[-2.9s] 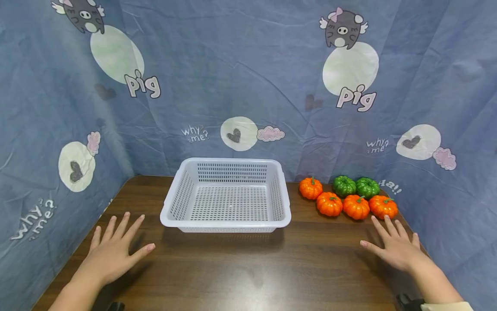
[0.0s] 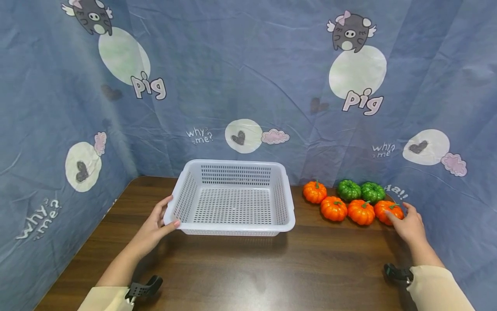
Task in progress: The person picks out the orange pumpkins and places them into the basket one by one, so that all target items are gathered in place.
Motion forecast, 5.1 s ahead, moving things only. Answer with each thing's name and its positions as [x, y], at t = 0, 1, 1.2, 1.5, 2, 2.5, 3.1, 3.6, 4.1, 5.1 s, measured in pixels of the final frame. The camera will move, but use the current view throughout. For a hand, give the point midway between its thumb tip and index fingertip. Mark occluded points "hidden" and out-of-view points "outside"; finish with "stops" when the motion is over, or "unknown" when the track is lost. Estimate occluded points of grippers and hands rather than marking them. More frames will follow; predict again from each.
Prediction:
orange toy pumpkin: [388, 213] [390, 213] [392, 214] [394, 212] [394, 211] [388, 209] [364, 203] [332, 200] [300, 200] [255, 193]
right hand: [387, 206] [387, 207] [390, 207] [394, 207] [394, 206] [386, 204] [362, 197] [328, 194] [297, 195] [250, 187]

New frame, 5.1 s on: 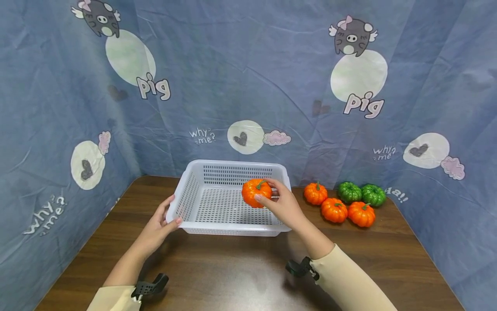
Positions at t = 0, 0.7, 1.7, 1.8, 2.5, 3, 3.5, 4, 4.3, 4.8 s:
orange toy pumpkin: [256, 193] [233, 193] [209, 203] [208, 205] [209, 209] stops
right hand: [252, 187] [226, 187] [201, 197] [200, 199] [202, 203] [202, 204] [202, 204] [204, 202] [205, 200] [213, 196]

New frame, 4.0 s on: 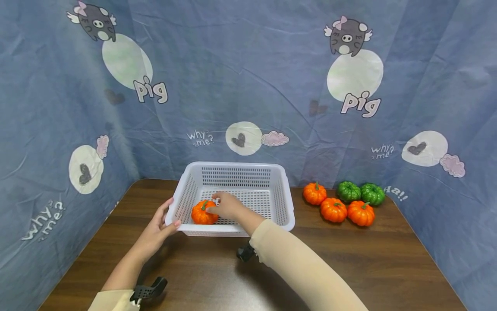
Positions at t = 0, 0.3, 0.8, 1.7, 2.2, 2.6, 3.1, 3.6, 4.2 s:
right hand: [203, 204] [204, 202] [211, 198] [240, 195] [266, 195] [291, 195] [311, 198] [332, 201] [352, 204]

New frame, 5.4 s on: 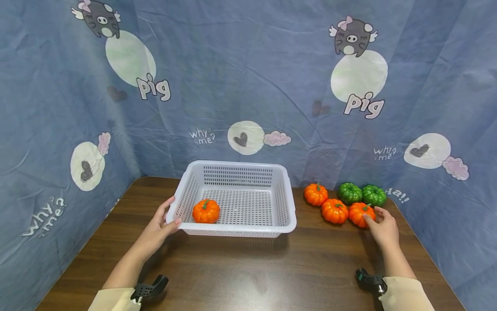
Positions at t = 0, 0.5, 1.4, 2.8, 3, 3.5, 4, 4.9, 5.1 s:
orange toy pumpkin: [361, 214] [361, 215] [364, 214] [348, 202] [342, 198] [322, 193] [299, 188] [264, 180] [258, 179]
right hand: [361, 211] [359, 213] [363, 212] [347, 199] [342, 195] [322, 188] [298, 184] [263, 175] [255, 174]

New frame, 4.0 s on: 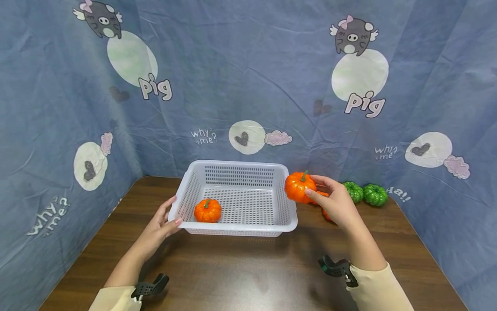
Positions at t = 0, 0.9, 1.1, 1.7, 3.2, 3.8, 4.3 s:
orange toy pumpkin: [301, 187] [266, 179] [259, 178] [242, 178] [231, 191] stops
right hand: [299, 184] [264, 174] [257, 173] [237, 172] [226, 185] stops

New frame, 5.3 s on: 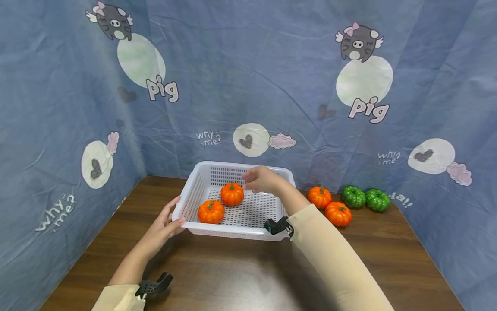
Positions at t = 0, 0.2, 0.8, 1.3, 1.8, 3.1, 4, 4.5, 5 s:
right hand: [236, 183] [239, 184] [252, 187] [271, 192] [291, 196] [335, 204] [338, 211] stops

